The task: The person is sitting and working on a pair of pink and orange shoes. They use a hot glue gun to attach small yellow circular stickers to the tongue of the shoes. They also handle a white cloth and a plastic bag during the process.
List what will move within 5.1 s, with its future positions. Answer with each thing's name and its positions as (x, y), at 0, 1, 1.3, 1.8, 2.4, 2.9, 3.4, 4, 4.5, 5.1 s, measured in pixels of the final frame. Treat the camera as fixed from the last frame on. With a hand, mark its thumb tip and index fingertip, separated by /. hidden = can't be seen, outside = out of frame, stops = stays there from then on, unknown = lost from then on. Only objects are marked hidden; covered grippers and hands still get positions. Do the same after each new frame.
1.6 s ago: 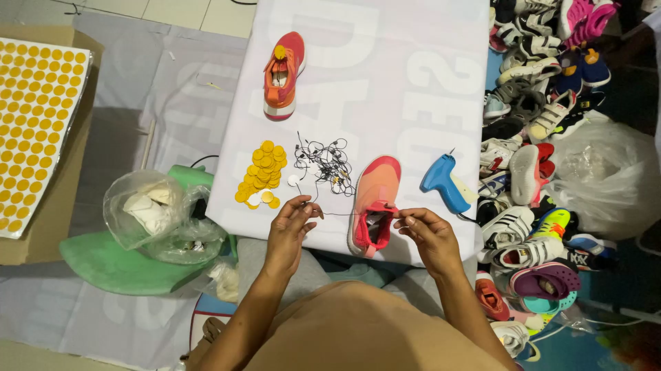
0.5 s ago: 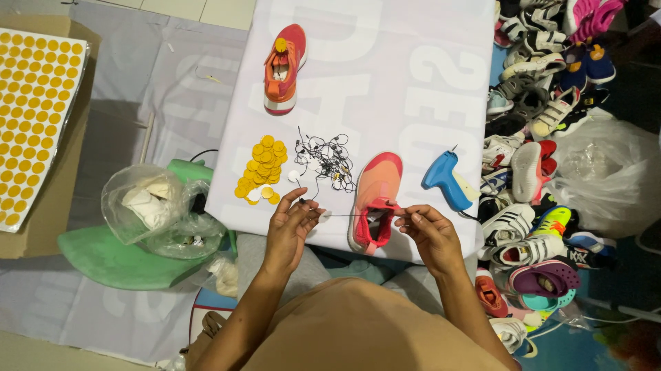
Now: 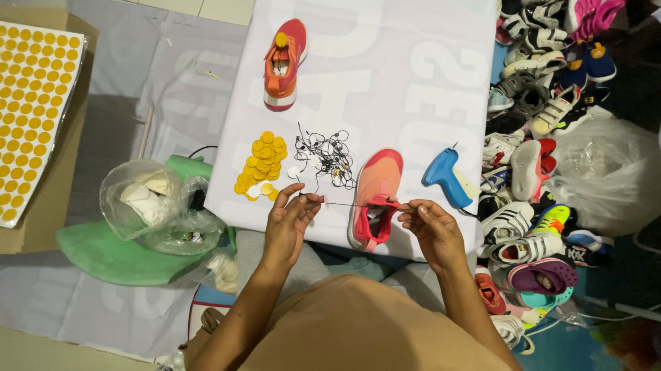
black string with round yellow tag: (349, 204) (375, 177) (370, 182) (373, 191) (377, 191) (385, 195) (388, 194) (388, 198) (380, 198) (383, 202)
left hand: (302, 199)/(303, 185) (345, 173)/(348, 158) (351, 179)/(355, 165) (370, 196)/(374, 188) (373, 195)/(377, 196) (373, 198)/(371, 195) (382, 196)/(381, 195) (384, 203)/(384, 198) (377, 204)/(373, 202) (381, 207)/(376, 203)
right hand: (422, 208)/(412, 202) (449, 161)/(443, 159) (413, 178)/(408, 174) (377, 192)/(370, 181) (380, 193)/(374, 181) (400, 200)/(397, 193) (401, 200)/(395, 194) (392, 203)/(390, 197) (387, 206)/(384, 199) (388, 207)/(385, 201)

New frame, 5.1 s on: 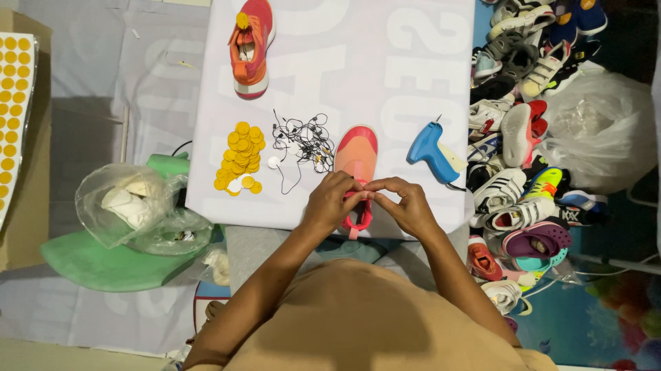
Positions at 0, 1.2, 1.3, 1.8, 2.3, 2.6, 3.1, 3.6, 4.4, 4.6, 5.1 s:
left hand: (364, 196)/(359, 192) (362, 195)/(359, 192) (362, 195)/(358, 193) (363, 196)/(358, 195) (362, 196)/(358, 196) (361, 199)/(358, 198) (363, 198)/(359, 198) (359, 198)/(359, 193) (334, 172)/(338, 162) (338, 176)/(344, 166) (363, 186)/(372, 182)
right hand: (371, 196)/(367, 190) (374, 192)/(368, 189) (371, 194)/(368, 189) (370, 198)/(368, 192) (372, 197)/(367, 193) (372, 197)/(367, 195) (370, 198)/(368, 195) (372, 196)/(371, 196) (419, 166)/(415, 169) (420, 171)/(417, 172) (386, 174)/(381, 170)

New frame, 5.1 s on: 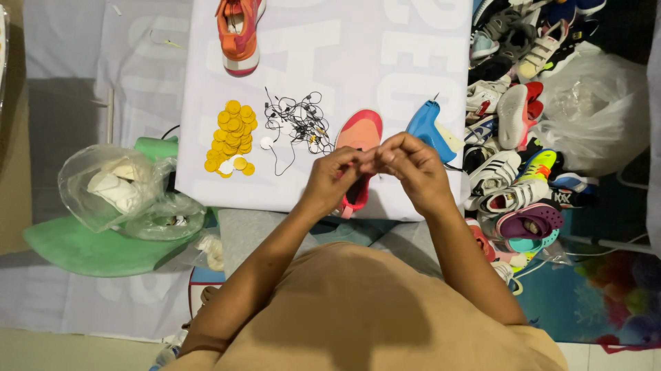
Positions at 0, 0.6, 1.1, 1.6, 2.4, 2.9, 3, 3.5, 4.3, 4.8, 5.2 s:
left hand: (363, 167)/(371, 162) (361, 161)/(365, 154) (345, 152)/(357, 140) (360, 161)/(361, 151) (361, 163)/(364, 155) (365, 165)/(366, 151) (364, 164)/(366, 149) (365, 168)/(367, 157) (353, 157)/(356, 147) (355, 157)/(355, 147) (361, 159)/(364, 151)
right hand: (387, 153)/(381, 150) (361, 167)/(361, 161) (381, 155)/(376, 152) (379, 158)/(372, 154) (372, 164)/(368, 158) stops

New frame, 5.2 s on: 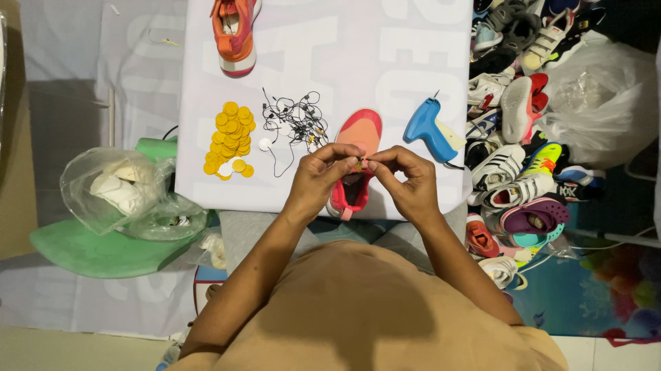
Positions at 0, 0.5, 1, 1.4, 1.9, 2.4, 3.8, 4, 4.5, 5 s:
left hand: (357, 160)/(360, 152) (352, 159)/(355, 150) (356, 161)/(356, 153) (361, 166)/(359, 157) (360, 168)/(360, 159) (361, 172)/(363, 164) (360, 175)/(360, 165) (357, 176)/(356, 166) (356, 172)/(357, 164) (353, 172)/(358, 166)
right hand: (369, 164)/(367, 159) (374, 161)/(368, 162) (370, 164)/(365, 168) (369, 164)/(364, 168) (370, 166)/(364, 169) (368, 174)/(363, 170) (365, 175)/(365, 164) (367, 174)/(362, 166) (367, 173)/(362, 168) (361, 176)/(356, 172)

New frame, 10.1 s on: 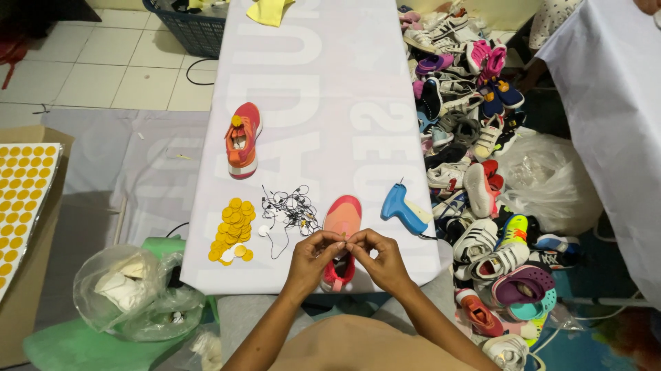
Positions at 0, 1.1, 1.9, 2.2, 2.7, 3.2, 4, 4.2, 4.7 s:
left hand: (344, 246)/(344, 239) (340, 247)/(342, 241) (337, 257)/(344, 251) (337, 258)/(339, 252) stops

